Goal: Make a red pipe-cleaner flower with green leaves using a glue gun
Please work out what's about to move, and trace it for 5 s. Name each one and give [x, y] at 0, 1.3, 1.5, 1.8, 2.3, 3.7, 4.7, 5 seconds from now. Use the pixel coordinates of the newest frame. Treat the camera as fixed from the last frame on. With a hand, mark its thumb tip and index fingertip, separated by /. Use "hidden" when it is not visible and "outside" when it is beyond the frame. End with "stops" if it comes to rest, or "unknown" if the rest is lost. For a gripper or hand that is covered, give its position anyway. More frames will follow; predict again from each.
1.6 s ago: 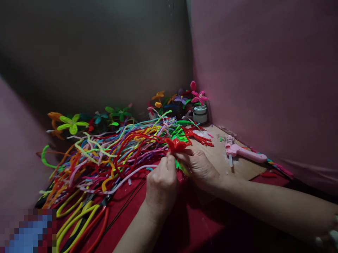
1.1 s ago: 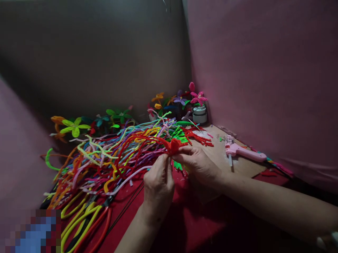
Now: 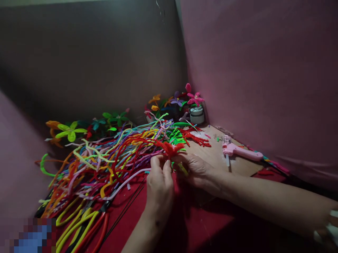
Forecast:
left hand: [169, 161]/[168, 159] [168, 166]/[173, 165] [172, 161]/[175, 172] [176, 161]/[177, 163] [170, 161]/[172, 165] [168, 164]/[172, 164] [174, 165]/[173, 160] [171, 163]/[170, 173]

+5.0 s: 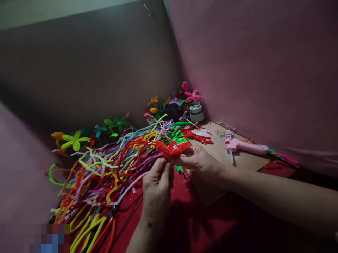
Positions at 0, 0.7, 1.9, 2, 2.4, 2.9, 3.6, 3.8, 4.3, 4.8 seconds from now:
red pipe-cleaner flower: [173, 149] [176, 150] [172, 150] [172, 149] [172, 147] [172, 150] [172, 148] [172, 149] [179, 142] [176, 145]
left hand: [172, 164]/[172, 174] [175, 163]/[177, 164] [171, 164]/[174, 172] [171, 162]/[175, 172] [172, 165]/[174, 162] [174, 164]/[175, 167] [173, 162]/[175, 171] [171, 162]/[174, 169] [179, 164]/[179, 166] [177, 163]/[180, 170]
right hand: [175, 162]/[172, 155] [176, 157]/[178, 162] [173, 164]/[170, 164] [173, 163]/[169, 162] [173, 156]/[169, 156] [173, 161]/[171, 162] [173, 161]/[168, 162] [172, 161]/[170, 166] [177, 152]/[175, 156] [177, 153]/[174, 162]

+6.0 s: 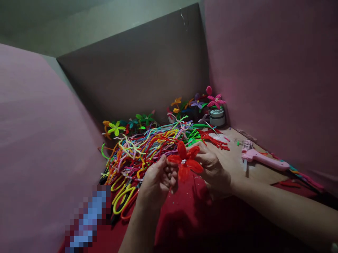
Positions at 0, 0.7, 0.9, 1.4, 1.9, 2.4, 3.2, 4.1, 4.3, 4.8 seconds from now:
left hand: [168, 156]/[177, 167] [177, 173]/[175, 172] [184, 180]/[186, 174] [186, 177]/[189, 179] [184, 179]/[188, 174] [184, 177]/[188, 173] [191, 186]/[197, 172] [189, 187]/[198, 175] [186, 179]/[180, 171] [184, 177]/[186, 178]
right hand: [188, 164]/[185, 168] [186, 166]/[185, 173] [186, 169]/[188, 175] [186, 172]/[188, 176] [188, 168]/[189, 174] [189, 168]/[189, 174] [188, 166]/[186, 169] [186, 166]/[183, 170] [187, 165]/[184, 169] [188, 173]/[190, 180]

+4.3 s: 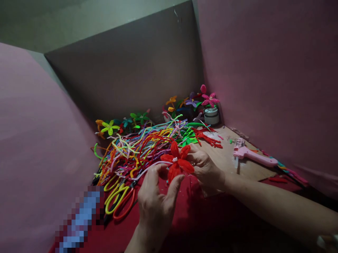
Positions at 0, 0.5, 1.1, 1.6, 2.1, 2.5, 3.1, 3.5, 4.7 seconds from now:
red pipe-cleaner flower: [176, 160] [176, 165] [174, 175] [177, 181] [174, 178] [175, 173] [175, 169] [175, 169] [183, 145]
left hand: [177, 177]/[171, 170] [174, 175]/[177, 176] [171, 160]/[168, 171] [185, 168]/[179, 175] [171, 156]/[171, 165] [171, 171]/[169, 181] [180, 184]/[175, 169] [173, 178]/[169, 168] [183, 162]/[183, 159]
right hand: [179, 163]/[175, 168] [178, 171]/[181, 178] [178, 178]/[178, 182] [178, 183]/[180, 190] [178, 178]/[180, 184] [178, 176]/[178, 179] [177, 175]/[173, 178] [178, 176]/[175, 181] [183, 150]/[180, 148]

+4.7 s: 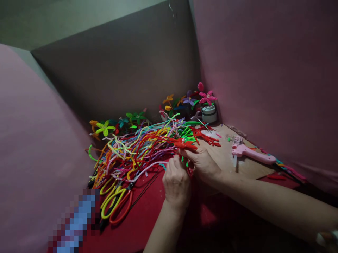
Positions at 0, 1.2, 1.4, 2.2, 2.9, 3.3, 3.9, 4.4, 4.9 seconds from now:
left hand: [181, 162]/[181, 159] [179, 155]/[181, 159] [180, 152]/[180, 158] [179, 156]/[182, 159] [179, 154]/[180, 159] [176, 155]/[178, 158] [180, 154]/[178, 160] [178, 155]/[180, 158] [181, 155]/[181, 159]

